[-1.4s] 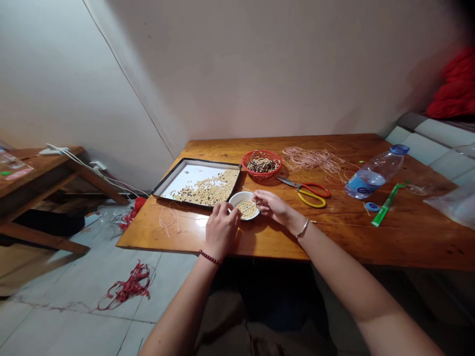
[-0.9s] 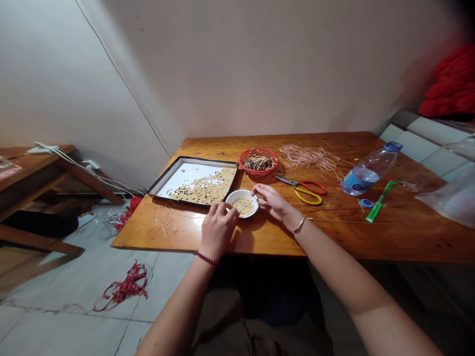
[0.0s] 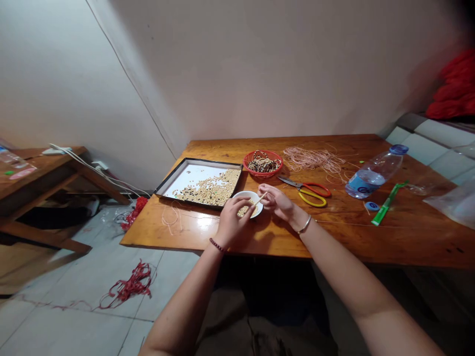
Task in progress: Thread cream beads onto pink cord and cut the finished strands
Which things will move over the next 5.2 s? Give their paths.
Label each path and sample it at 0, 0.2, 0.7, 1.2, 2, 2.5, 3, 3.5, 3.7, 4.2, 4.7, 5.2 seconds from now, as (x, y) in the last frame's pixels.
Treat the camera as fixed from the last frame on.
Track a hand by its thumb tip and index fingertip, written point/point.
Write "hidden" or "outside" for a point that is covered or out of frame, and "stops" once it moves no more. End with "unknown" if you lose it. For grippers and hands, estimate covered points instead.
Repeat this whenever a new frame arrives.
pink cord strung with cream beads: (259, 200) (265, 197) (254, 186) (245, 202) (251, 207) (252, 207) (251, 205) (253, 203) (253, 203) (247, 208) stops
left hand: (254, 208)/(254, 209) (263, 203)/(264, 203) (256, 196)/(258, 200) (233, 198)/(236, 202) (239, 218)/(241, 218) (239, 217)/(239, 218) (235, 219)/(238, 220) (234, 220)/(237, 220) (234, 220)/(236, 220) (227, 218)/(230, 218) (224, 217)/(227, 218) (228, 219)/(230, 217)
right hand: (260, 188)/(263, 193) (262, 187)/(265, 192) (260, 187)/(263, 191) (248, 206)/(250, 211) (254, 195)/(255, 200) (255, 198)/(255, 201) (254, 197)/(254, 199) (259, 191)/(260, 195) (258, 190)/(262, 196) (248, 208)/(247, 205) (247, 209)/(245, 210) (248, 208)/(247, 209)

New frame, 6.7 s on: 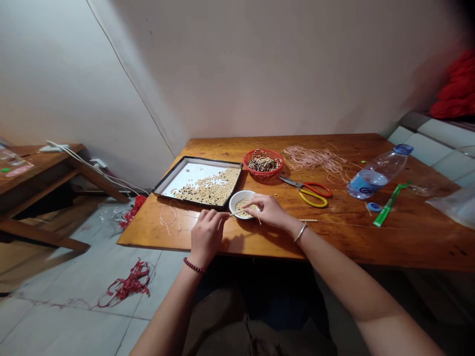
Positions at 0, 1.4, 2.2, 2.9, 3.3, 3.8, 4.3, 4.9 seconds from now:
pink cord strung with cream beads: (251, 213) (244, 210) (269, 184) (263, 179) (263, 194) (270, 203) (279, 206) (277, 204)
left hand: (227, 218)/(229, 216) (225, 218)/(237, 210) (250, 181)/(262, 180) (243, 178)/(252, 176) (251, 185)/(258, 185) (252, 183)/(254, 181) (250, 180)/(253, 178) (243, 171)/(245, 171)
right hand: (245, 210)/(241, 208) (247, 204)/(249, 213) (277, 169)/(261, 174) (271, 172)/(265, 180) (260, 181)/(255, 189) (266, 181)/(264, 189) (274, 178)/(271, 179) (270, 173)/(275, 180)

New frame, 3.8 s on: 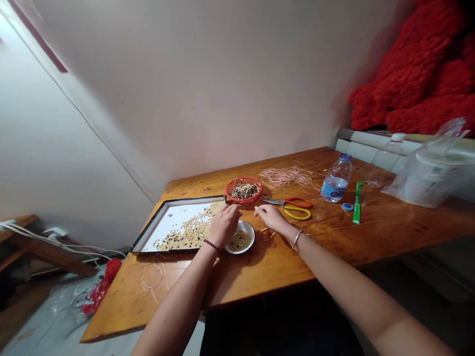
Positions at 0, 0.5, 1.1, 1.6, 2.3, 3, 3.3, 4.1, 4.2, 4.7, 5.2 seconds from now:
pink cord strung with cream beads: (264, 229) (273, 230) (270, 229) (274, 230) (262, 229) (281, 229) (282, 230) (277, 229) (276, 229) (276, 231) (276, 235)
left hand: (241, 214)/(243, 211) (239, 211)/(242, 208) (230, 204)/(232, 203) (221, 202)/(223, 199) (234, 210)/(235, 212) (236, 213)/(234, 212) (237, 213)/(235, 211) (259, 226)/(257, 220) (259, 225)/(257, 222) stops
right hand: (255, 208)/(255, 217) (261, 203)/(258, 205) (256, 200)/(262, 206) (256, 199)/(256, 205) (249, 223)/(250, 223) (292, 222)/(287, 219) (288, 223)/(289, 224) (258, 216)/(262, 213) (257, 217)/(261, 213) (263, 205)/(268, 203) (268, 200)/(272, 198)

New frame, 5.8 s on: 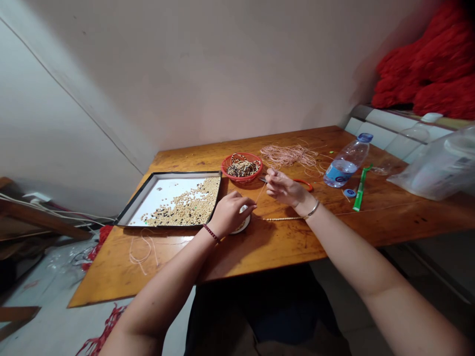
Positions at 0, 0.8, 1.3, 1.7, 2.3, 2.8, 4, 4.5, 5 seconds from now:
pink cord strung with cream beads: (270, 219) (256, 201) (257, 193) (256, 192) (251, 199) (258, 201) (267, 209) (270, 209) (271, 210)
left hand: (255, 208)/(254, 205) (243, 192)/(243, 192) (238, 186)/(238, 187) (233, 184)/(235, 186) (234, 183)/(233, 187) (241, 187)/(239, 191) (243, 191)/(244, 192) (235, 185)/(235, 187) unknown
right hand: (269, 178)/(274, 178) (255, 187)/(253, 202) (252, 187)/(257, 197) (253, 185)/(252, 192) (255, 188)/(250, 198) (251, 196)/(250, 203) (253, 194)/(244, 195) (250, 201)/(251, 206) (261, 193)/(260, 199)

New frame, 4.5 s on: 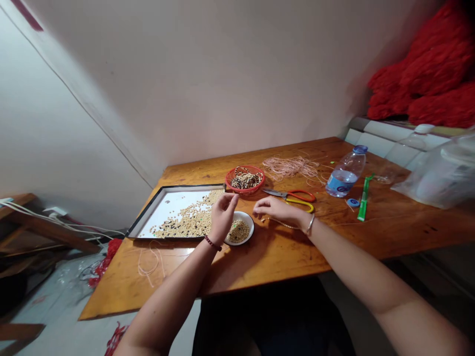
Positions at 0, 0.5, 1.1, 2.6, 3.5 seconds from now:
pink cord strung with cream beads: (273, 220) (275, 221) (271, 221) (276, 219) (263, 212)
right hand: (254, 212)/(255, 217) (265, 204)/(264, 210) (251, 218)/(248, 214) (295, 165)/(287, 170) (255, 198)/(260, 208)

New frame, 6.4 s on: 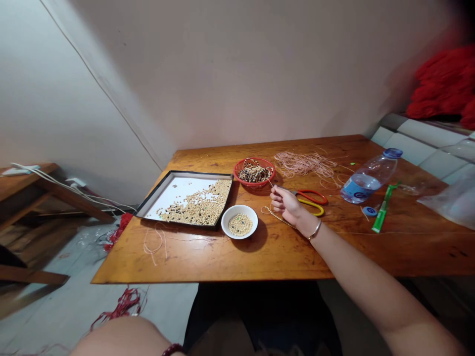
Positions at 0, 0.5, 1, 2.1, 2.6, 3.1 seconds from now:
pink cord strung with cream beads: (272, 209) (271, 209) (270, 209) (267, 205) (263, 203) (254, 200)
right hand: (272, 185)/(276, 193) (270, 191)/(274, 195) (270, 190)/(274, 195) (267, 191)/(270, 196) (260, 197)/(258, 198) (255, 202)/(256, 204)

